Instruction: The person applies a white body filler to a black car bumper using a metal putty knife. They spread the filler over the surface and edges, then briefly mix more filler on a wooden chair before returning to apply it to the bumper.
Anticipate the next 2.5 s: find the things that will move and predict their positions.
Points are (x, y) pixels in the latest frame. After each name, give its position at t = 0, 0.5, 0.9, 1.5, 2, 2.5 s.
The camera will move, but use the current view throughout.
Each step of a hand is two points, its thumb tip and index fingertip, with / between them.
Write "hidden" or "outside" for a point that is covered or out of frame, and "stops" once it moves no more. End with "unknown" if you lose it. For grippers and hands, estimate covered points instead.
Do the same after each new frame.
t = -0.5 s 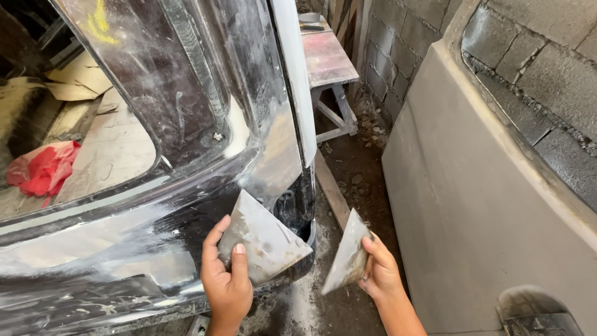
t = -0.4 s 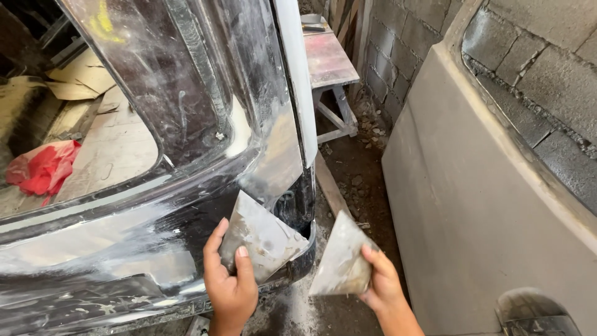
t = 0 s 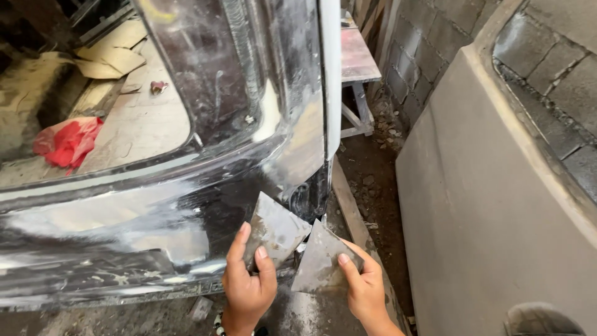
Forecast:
metal putty scraper blade: (276, 231) (251, 248) (210, 258) (162, 260) (160, 254) (152, 251)
metal putty scraper blade: (322, 260) (285, 264) (263, 228) (229, 200) (202, 211) (224, 215)
left hand: (262, 251)/(243, 228) (254, 277)/(243, 256) (195, 278)/(191, 248) (143, 275)/(135, 245) (139, 267)/(136, 237) (132, 259)/(127, 231)
right hand: (342, 257)/(336, 244) (295, 261)/(295, 243) (272, 238)/(276, 218) (234, 210)/(233, 189) (207, 215)/(200, 184) (225, 224)/(221, 196)

